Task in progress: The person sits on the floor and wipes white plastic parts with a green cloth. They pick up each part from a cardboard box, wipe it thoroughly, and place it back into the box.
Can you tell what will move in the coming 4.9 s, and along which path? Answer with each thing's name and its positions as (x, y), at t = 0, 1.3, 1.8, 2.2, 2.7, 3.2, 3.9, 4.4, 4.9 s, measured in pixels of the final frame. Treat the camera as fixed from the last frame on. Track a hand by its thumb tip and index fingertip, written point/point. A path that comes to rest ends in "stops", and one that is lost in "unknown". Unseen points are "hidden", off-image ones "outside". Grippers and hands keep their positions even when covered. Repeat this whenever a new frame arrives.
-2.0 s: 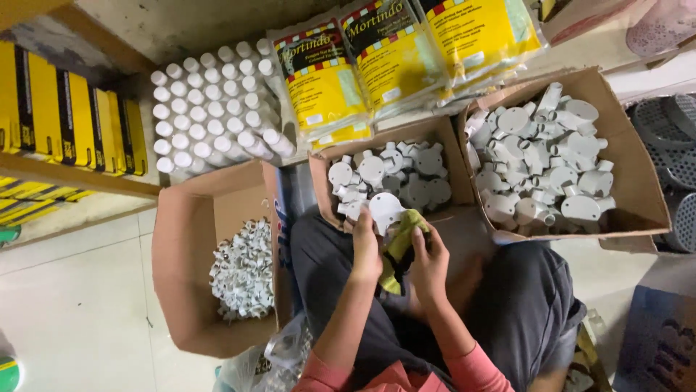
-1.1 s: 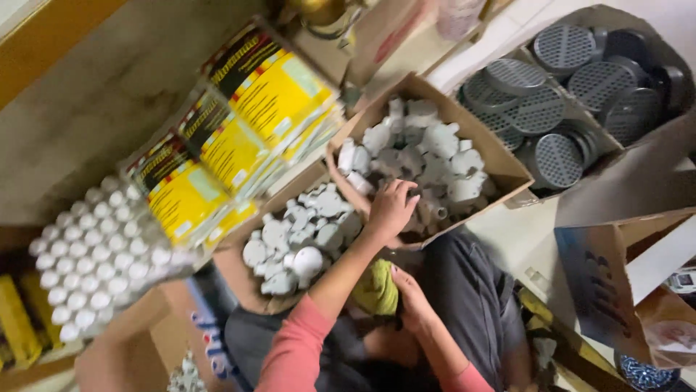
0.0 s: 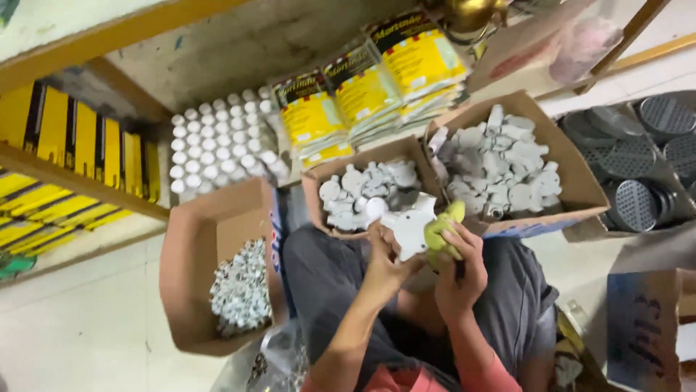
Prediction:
green cloth: (444, 231) (374, 239) (372, 254) (386, 224) (386, 254) (353, 275) (347, 271) (359, 266) (375, 245)
white plastic junction box: (408, 229) (374, 251) (374, 253) (383, 263) (370, 247) (359, 243) (358, 247) (346, 243) (351, 241)
left hand: (426, 255)/(390, 230) (368, 259)/(375, 244) (358, 272)/(371, 235) (361, 277)/(378, 241) (332, 257)/(338, 238) (317, 236)/(362, 212) (332, 257)/(350, 228) (324, 243)/(323, 221) (338, 231)/(330, 214)
right hand: (448, 252)/(447, 235) (362, 253)/(369, 255) (368, 266)/(370, 267) (383, 220)/(385, 225) (391, 269)/(395, 233) (349, 292)/(340, 285) (359, 284)/(339, 269) (356, 270)/(358, 242) (380, 231)/(379, 227)

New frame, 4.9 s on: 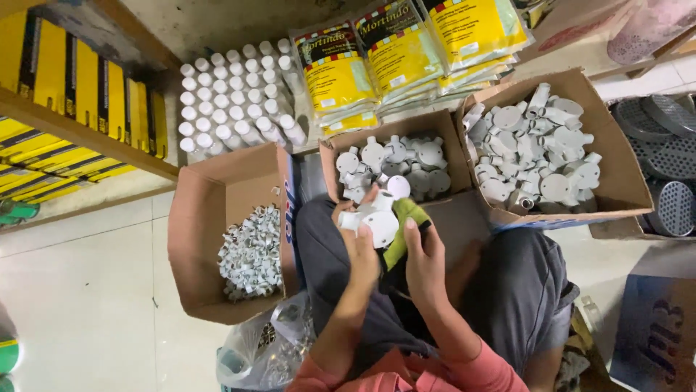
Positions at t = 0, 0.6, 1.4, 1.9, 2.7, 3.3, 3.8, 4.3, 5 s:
green cloth: (402, 231) (401, 205) (443, 247) (469, 244) (506, 243) (431, 241) (426, 248) (402, 271) (425, 259)
white plastic junction box: (376, 224) (380, 181) (390, 178) stops
white plastic junction box: hidden hidden hidden hidden (443, 212) (405, 254) (401, 263) (377, 246) (380, 255)
left hand: (369, 217)/(359, 195) (374, 166)/(356, 167) (461, 172)/(462, 159) (527, 153)/(528, 141) (415, 209)/(421, 195) (380, 246)/(405, 213) (374, 252)/(396, 205) (336, 229)/(365, 205) (393, 248)/(390, 210)
right hand: (410, 218)/(407, 211) (410, 177)/(414, 192) (461, 223)/(440, 224) (483, 228)/(463, 226) (518, 254)/(528, 230) (427, 261)/(426, 232) (427, 260)/(422, 229) (394, 294)/(387, 258) (409, 260)/(415, 231)

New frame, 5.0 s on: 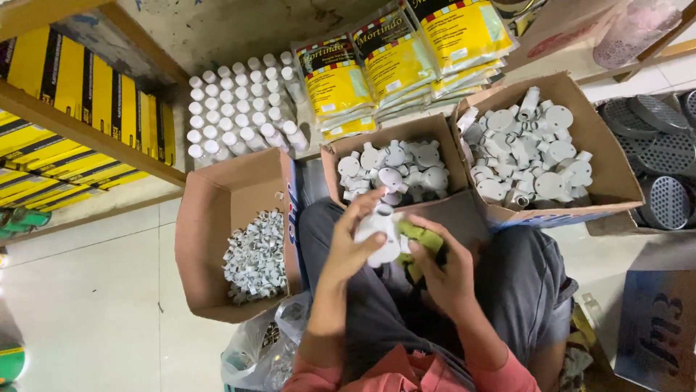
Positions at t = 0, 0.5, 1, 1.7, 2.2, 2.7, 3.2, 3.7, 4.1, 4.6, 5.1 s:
green cloth: (422, 242) (425, 223) (395, 234) (406, 244) (405, 226) (420, 216) (413, 201) (440, 226) (466, 231) (451, 234) (491, 227)
white plastic junction box: (378, 236) (395, 244) (400, 220) (387, 220) (377, 224) (391, 208) (398, 181) (387, 182) stops
white plastic junction box: hidden hidden hidden hidden hidden hidden hidden hidden hidden (524, 138) (429, 199)
left hand: (391, 231)/(387, 197) (373, 227)/(390, 204) (373, 217)/(391, 194) (361, 220)/(367, 197) (365, 223)/(357, 201) (394, 208)/(367, 192) (386, 171)/(374, 167) (427, 164)/(427, 155) (519, 163)/(521, 138) (529, 166)/(523, 116) (401, 197)/(425, 176)
right hand: (407, 243)/(411, 215) (415, 257)/(411, 218) (384, 253)/(372, 220) (381, 272)/(374, 251) (411, 228)/(415, 198) (419, 213)/(412, 213) (418, 188)/(420, 189) (455, 208)/(449, 215) (482, 228)/(474, 214) (474, 229)/(450, 214) (505, 244)/(522, 219)

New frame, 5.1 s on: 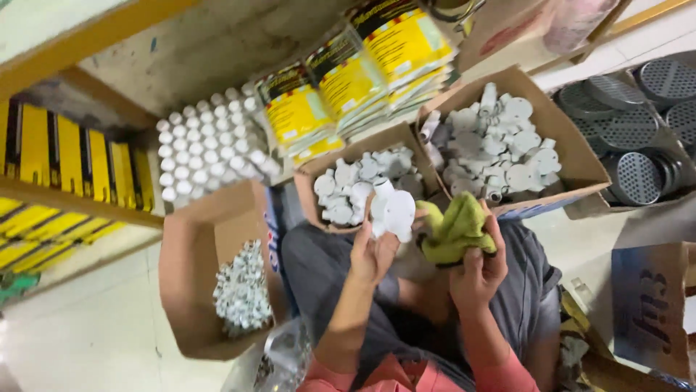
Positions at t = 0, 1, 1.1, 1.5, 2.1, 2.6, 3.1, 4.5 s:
green cloth: (457, 231) (380, 272) (386, 268) (405, 263) (380, 280) (406, 257) (370, 265) (359, 262)
white plastic junction box: (393, 212) (364, 257) (372, 263) (372, 269) (359, 257) (380, 263) (362, 246) (350, 280)
left hand: (364, 214)/(387, 190) (331, 271)/(374, 242) (339, 278)/(369, 240) (360, 296)/(367, 241) (330, 287)/(336, 226) (333, 250)/(352, 216) (330, 255)/(365, 231) (331, 281)/(339, 229)
right hand: (472, 246)/(485, 219) (380, 295)/(372, 266) (390, 282)/(384, 248) (377, 264)/(369, 234) (359, 307)/(373, 256) (389, 259)/(394, 237) (340, 297)/(324, 260) (360, 261)/(347, 221)

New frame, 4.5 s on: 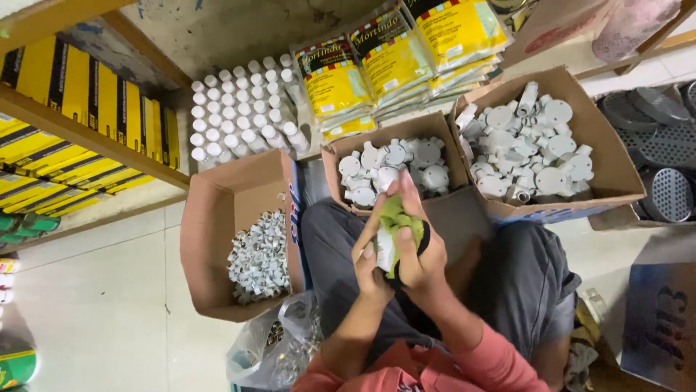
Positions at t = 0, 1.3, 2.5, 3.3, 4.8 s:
green cloth: (402, 229) (411, 214) (415, 212) (459, 238) (451, 248)
white plastic junction box: (385, 248) (383, 217) (406, 166) stops
left hand: (371, 244)/(382, 196) (359, 205)/(370, 196) (400, 161)/(392, 147) (494, 152)/(494, 142) (367, 219)/(391, 189)
right hand: (404, 227)/(394, 187) (413, 206)/(412, 182) (450, 189)/(436, 179) (470, 231)/(453, 224) (383, 252)/(369, 231)

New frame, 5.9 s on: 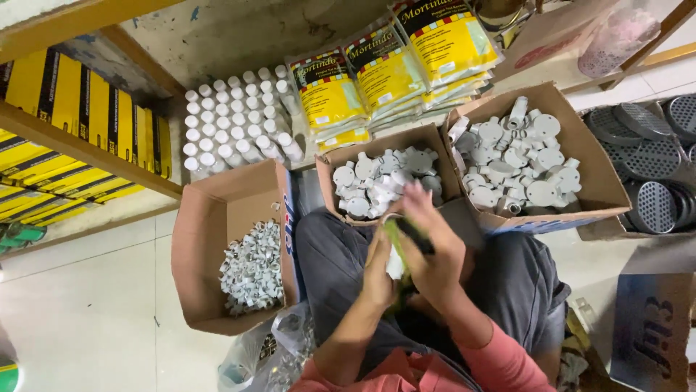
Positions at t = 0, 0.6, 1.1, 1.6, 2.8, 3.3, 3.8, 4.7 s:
green cloth: (405, 245) (385, 265) (417, 225) (418, 234) (381, 247) (413, 245) (395, 190) (453, 249)
white plastic junction box: (393, 253) (390, 223) (391, 243) (404, 250) (390, 211) (393, 209) (384, 175) (389, 179)
left hand: (385, 234)/(396, 208) (368, 225)/(371, 197) (377, 243)/(391, 211) (390, 244)/(412, 221) (379, 219)/(366, 189) (373, 209)/(367, 194) (382, 189)/(365, 181) (487, 167)/(489, 160)
right hand: (396, 226)/(394, 206) (392, 255)/(413, 226) (415, 249)/(410, 208) (424, 215)/(421, 181) (404, 241)/(425, 206) (423, 216)/(430, 214) (390, 187)/(399, 178) (482, 229)/(457, 235)

